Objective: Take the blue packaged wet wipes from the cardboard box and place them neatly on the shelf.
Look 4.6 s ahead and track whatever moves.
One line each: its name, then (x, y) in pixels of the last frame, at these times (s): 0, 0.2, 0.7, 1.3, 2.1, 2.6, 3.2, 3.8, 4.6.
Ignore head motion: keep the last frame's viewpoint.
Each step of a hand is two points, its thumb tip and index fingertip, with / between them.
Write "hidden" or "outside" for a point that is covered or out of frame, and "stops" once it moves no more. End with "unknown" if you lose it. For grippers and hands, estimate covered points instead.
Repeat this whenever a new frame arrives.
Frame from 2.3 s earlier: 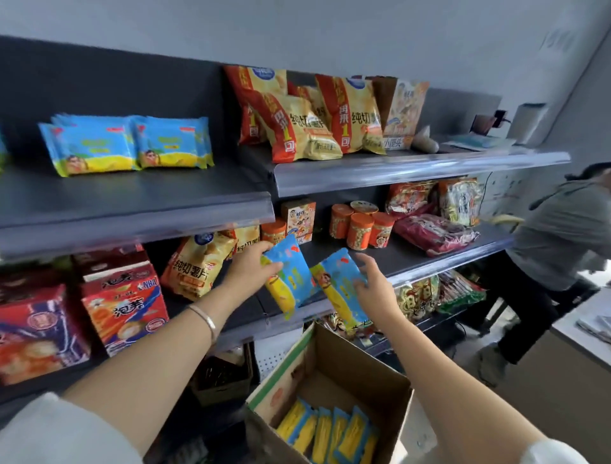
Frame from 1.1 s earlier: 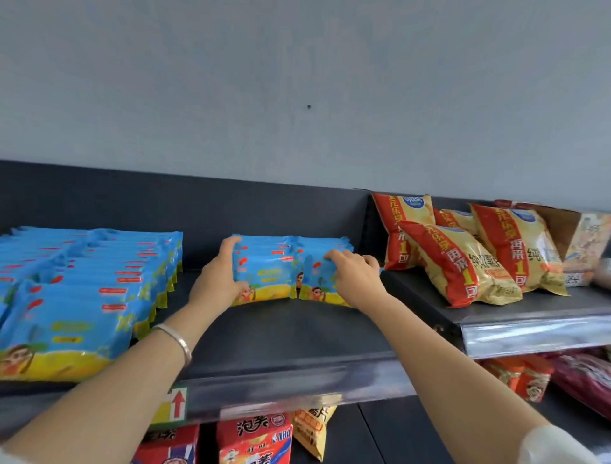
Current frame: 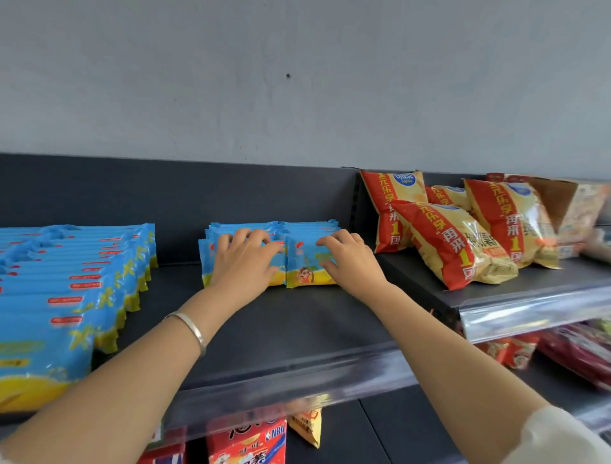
blue and yellow wet wipes pack: (317, 262) (329, 266) stops
left hand: (278, 258)/(284, 238) (332, 260)/(333, 246) (475, 328)/(475, 311) outside outside outside outside outside outside
right hand: (321, 256)/(317, 237) (345, 264)/(344, 249) (510, 333)/(500, 317) outside outside outside outside outside outside

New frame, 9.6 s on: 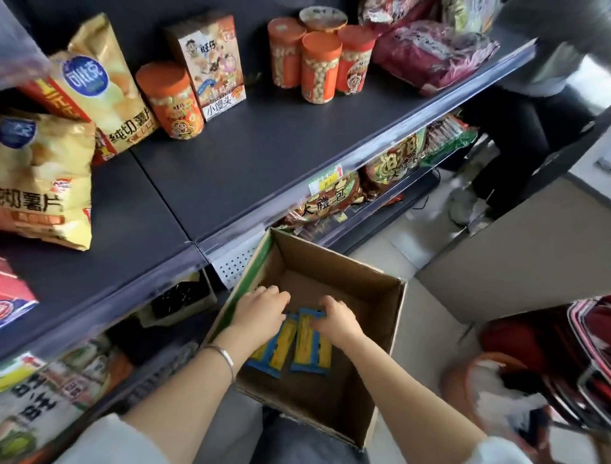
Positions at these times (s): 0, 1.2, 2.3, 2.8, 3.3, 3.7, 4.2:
blue and yellow wet wipes pack: (274, 344) (283, 344) (279, 325) (281, 294) (254, 265) (18, 262) hidden
blue and yellow wet wipes pack: (312, 341) (322, 332) (315, 329) (330, 297) (337, 270) (229, 273) hidden
left hand: (286, 308)/(288, 296) (279, 339)/(299, 316) (269, 333)/(271, 320) (287, 292)/(276, 278) (260, 260)/(238, 247) (13, 220)/outside unknown
right hand: (310, 320)/(320, 299) (337, 311)/(340, 299) (330, 319)/(326, 315) (333, 293)/(339, 287) (332, 255)/(340, 246) (236, 238)/(243, 223) unknown

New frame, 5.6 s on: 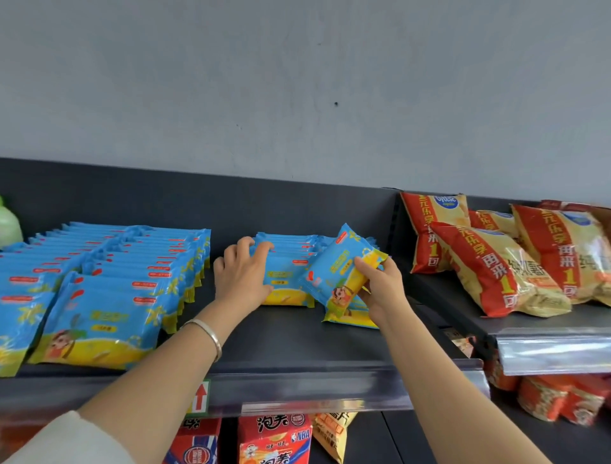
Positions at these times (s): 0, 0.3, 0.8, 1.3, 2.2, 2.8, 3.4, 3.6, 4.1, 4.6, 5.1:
blue and yellow wet wipes pack: (353, 308) (353, 308) (363, 307) (362, 306) (367, 280) hidden hidden hidden hidden hidden hidden
blue and yellow wet wipes pack: (279, 282) (275, 282) (275, 282) (275, 282) (275, 282) (278, 284) (275, 283) (281, 281) (289, 281) (293, 281) (288, 282)
blue and yellow wet wipes pack: (341, 268) (345, 261) (307, 263) (312, 259) (328, 275) (358, 284) (354, 283) (354, 283) (360, 281) (361, 280) (364, 285)
left hand: (272, 283)/(267, 242) (328, 255)/(324, 236) (305, 262)/(295, 245) (304, 257)/(290, 237) (320, 272)/(316, 245) (321, 289)/(320, 251) (310, 286)/(323, 270) (290, 274)/(286, 239) (296, 282)/(271, 239) (290, 275)/(254, 229) (284, 268)/(264, 256)
right hand: (353, 258)/(360, 255) (353, 255)/(358, 254) (346, 294)/(354, 268) (350, 314)/(356, 279) (372, 274)/(379, 236) (385, 274)/(382, 263) (347, 291)/(347, 252) (345, 299)/(343, 249) (354, 291)/(348, 250) (336, 288)/(342, 239) (292, 289)/(294, 245)

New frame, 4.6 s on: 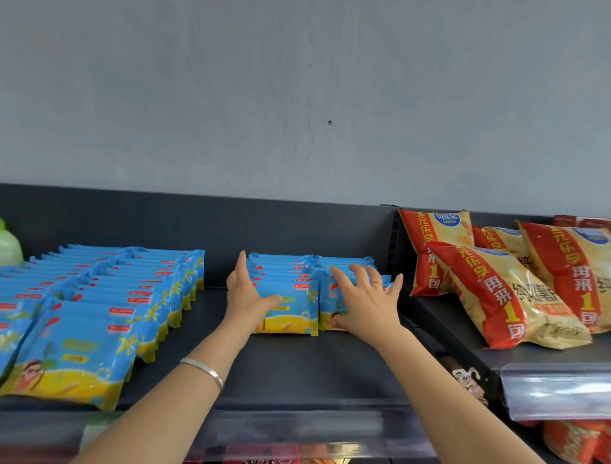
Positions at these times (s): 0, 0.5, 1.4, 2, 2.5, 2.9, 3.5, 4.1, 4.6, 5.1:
blue and yellow wet wipes pack: (283, 305) (277, 306) (274, 308) (276, 307) (274, 306) (272, 305) (267, 342) stops
left hand: (279, 299)/(243, 250) (273, 291)/(255, 278) (278, 286)/(260, 276) (243, 263)/(235, 260) (229, 256)/(235, 266) (236, 255)/(261, 273) (250, 240)/(256, 234) (358, 318)/(354, 263) (360, 315)/(354, 265) (359, 311)/(352, 264)
right hand: (328, 312)/(334, 260) (282, 313)/(286, 267) (272, 320)/(278, 271) (280, 280)/(288, 253) (269, 271)/(283, 272) (264, 279)/(279, 266) (324, 251)/(316, 244) (363, 297)/(392, 274) (381, 266)/(371, 265) (373, 269)/(369, 269)

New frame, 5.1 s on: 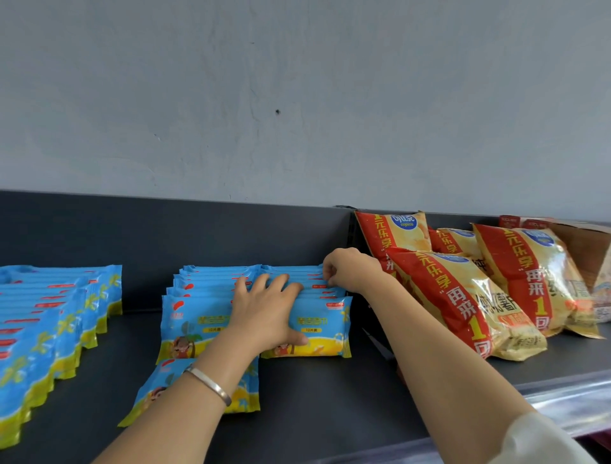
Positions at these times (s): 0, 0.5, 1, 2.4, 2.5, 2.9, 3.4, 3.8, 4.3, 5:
blue and yellow wet wipes pack: (194, 390) (194, 390) (194, 390) (194, 390) (194, 390) (194, 390) (194, 390) (194, 390) (194, 390) (168, 417)
blue and yellow wet wipes pack: (305, 327) (304, 327) (310, 327) (310, 329) (310, 330) (309, 329) (312, 323) (312, 325) (317, 324) (317, 324)
left hand: (312, 332)/(304, 275) (311, 333)/(302, 275) (318, 334)/(308, 275) (320, 327)/(298, 273) (321, 326)/(297, 272) (323, 326)/(295, 273) (319, 334)/(299, 277) (312, 326)/(294, 271) (208, 343)/(196, 322) (173, 385)/(166, 336)
right hand: (328, 279)/(324, 279) (324, 277)/(328, 275) (335, 267)/(331, 268) (305, 268)/(317, 283) (305, 269)/(314, 283) (319, 313)/(327, 277) (335, 331)/(349, 274) (349, 326)/(363, 313) (245, 349)/(253, 328) (199, 406)/(208, 329)

